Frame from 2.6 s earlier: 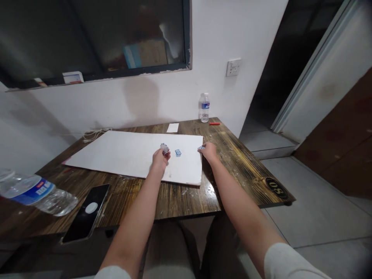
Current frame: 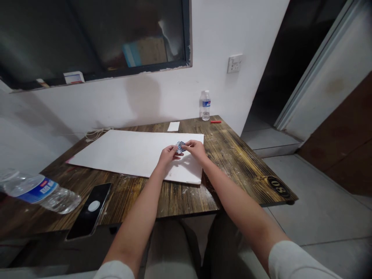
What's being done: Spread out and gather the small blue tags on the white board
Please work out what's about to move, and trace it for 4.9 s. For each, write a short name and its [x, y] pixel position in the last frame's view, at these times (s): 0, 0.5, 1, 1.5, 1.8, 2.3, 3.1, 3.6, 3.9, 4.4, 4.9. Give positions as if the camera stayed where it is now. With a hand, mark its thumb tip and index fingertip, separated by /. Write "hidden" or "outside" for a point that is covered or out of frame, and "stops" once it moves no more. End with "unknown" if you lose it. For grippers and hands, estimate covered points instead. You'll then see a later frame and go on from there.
bunch of small blue tags: [180, 148] [167, 145] [165, 145] [165, 146] [164, 146] [165, 146] [165, 146] [165, 146] [171, 147] [178, 148] [177, 147]
small blue tag: [178, 151] [178, 151] [180, 153] [183, 154] [184, 156] [189, 151] [203, 150] [209, 145] [198, 144] [186, 146] [179, 150]
left hand: [180, 146]/[179, 148] [169, 143]/[166, 146] [166, 143]/[163, 148] [166, 144]/[162, 148] [165, 144]/[162, 148] [165, 144]/[162, 148] [166, 144]/[163, 148] [167, 144]/[163, 148] [174, 146]/[170, 148] [182, 149]/[177, 151] [182, 149]/[180, 149]
right hand: [181, 146]/[183, 147] [179, 154]/[176, 146] [178, 160]/[174, 154] [183, 158]/[178, 159] [185, 157]/[180, 157] [190, 154]/[187, 150] [203, 150]/[205, 144] [208, 148]/[208, 142] [195, 143]/[197, 142] [183, 145]/[186, 145] [178, 151]/[179, 150]

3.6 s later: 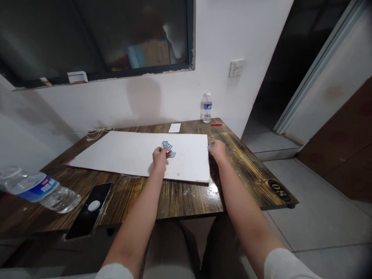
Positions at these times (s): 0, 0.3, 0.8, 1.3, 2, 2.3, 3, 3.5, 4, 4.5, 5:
bunch of small blue tags: [167, 146] [173, 148] [180, 150] [179, 149] [164, 145] [172, 146] [170, 148] [171, 150] [179, 150] [181, 150] [183, 156]
small blue tag: [210, 146] [199, 145] [187, 147] [181, 151] hidden hidden hidden hidden hidden hidden hidden
small blue tag: [172, 155] [172, 155] [172, 155] [172, 155] [172, 155] [172, 155] [183, 157] [187, 154] [182, 149] hidden hidden
left hand: [169, 144]/[165, 149] [176, 147]/[171, 149] [183, 150]/[179, 152] [183, 150]/[182, 150] [167, 143]/[166, 146] [174, 144]/[172, 145] [171, 146]/[170, 148] [174, 147]/[172, 149] [182, 149]/[180, 151] [184, 151]/[182, 152] [185, 162]/[184, 157]
right hand: [209, 150]/[209, 144] [197, 145]/[198, 143] [185, 146]/[187, 146] [179, 152]/[180, 151] [182, 147]/[180, 143] [180, 158]/[177, 148] [186, 159]/[180, 155] [189, 155]/[184, 155] [182, 149]/[184, 149] [181, 150]/[185, 148] [186, 160]/[183, 155]

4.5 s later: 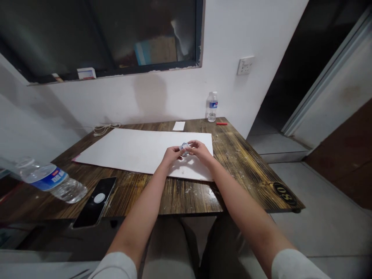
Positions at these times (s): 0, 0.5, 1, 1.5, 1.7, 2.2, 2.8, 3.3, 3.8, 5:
left hand: [188, 149]/[185, 150] [188, 160]/[187, 155] [186, 151]/[185, 149] [186, 148]/[182, 150] [189, 150]/[187, 149] [187, 149]/[185, 149] [188, 154]/[184, 152] [188, 150]/[185, 151] [187, 146]/[185, 146] [188, 150]/[185, 151]
right hand: [185, 148]/[188, 146] [189, 158]/[186, 153] [187, 149]/[189, 149] [183, 151]/[187, 151] [184, 148]/[187, 151] [190, 142]/[193, 146] [180, 150]/[185, 153] [187, 143]/[189, 148] [188, 141]/[189, 144] [187, 143]/[189, 148]

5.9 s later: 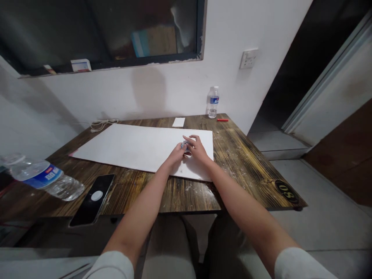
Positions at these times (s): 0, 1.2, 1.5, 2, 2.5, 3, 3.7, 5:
left hand: [187, 143]/[187, 145] [184, 142]/[182, 144] [187, 146]/[183, 142] [188, 146]/[185, 144] [184, 143]/[183, 145] [183, 144]/[181, 143] [189, 149]/[187, 146] [184, 144]/[181, 134]
right hand: [185, 143]/[182, 139] [184, 144]/[190, 143] [186, 145]/[189, 144] [186, 145]/[190, 147] [186, 143]/[187, 148] [189, 141]/[189, 147] [185, 150]/[188, 146] [187, 140]/[186, 133]

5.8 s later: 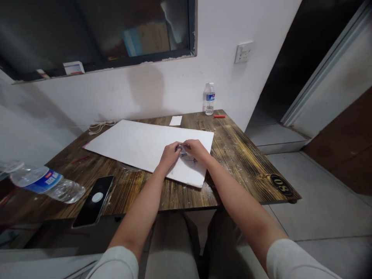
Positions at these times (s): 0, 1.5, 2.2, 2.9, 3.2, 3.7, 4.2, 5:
bunch of small blue tags: [184, 151] [186, 153] [182, 150] [180, 154] [181, 150] [179, 142] [185, 155] [181, 152]
left hand: [182, 150]/[184, 146] [185, 158]/[187, 153] [180, 144]/[177, 139] [180, 160]/[181, 153] [179, 147]/[179, 146] [175, 137]/[170, 139] [184, 162]/[183, 146] [182, 149]/[182, 144]
right hand: [184, 147]/[181, 148] [189, 161]/[185, 151] [183, 143]/[183, 145] [181, 161]/[179, 151] [180, 148]/[181, 146] [186, 133]/[187, 139] [190, 165]/[183, 143] [183, 148]/[180, 145]

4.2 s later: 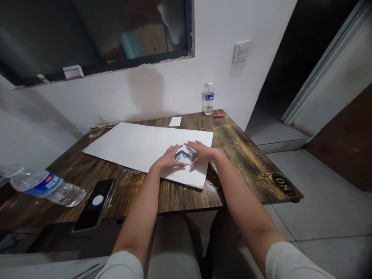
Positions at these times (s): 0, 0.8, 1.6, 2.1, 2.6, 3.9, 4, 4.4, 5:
bunch of small blue tags: [185, 156] [181, 153] [181, 153] [183, 148] [179, 152] [180, 154] stops
left hand: [185, 162]/[183, 146] [182, 149]/[182, 144] [178, 151]/[180, 147] [178, 152]/[176, 145] [180, 154]/[172, 144] [179, 153]/[177, 147] [175, 150]/[175, 147] stops
right hand: [190, 165]/[183, 144] [183, 148]/[180, 145] [187, 152]/[181, 145] [193, 148]/[190, 146] [184, 163]/[183, 143] [186, 149]/[184, 146] [188, 147]/[186, 144] [196, 144]/[192, 142] [190, 147]/[191, 144]

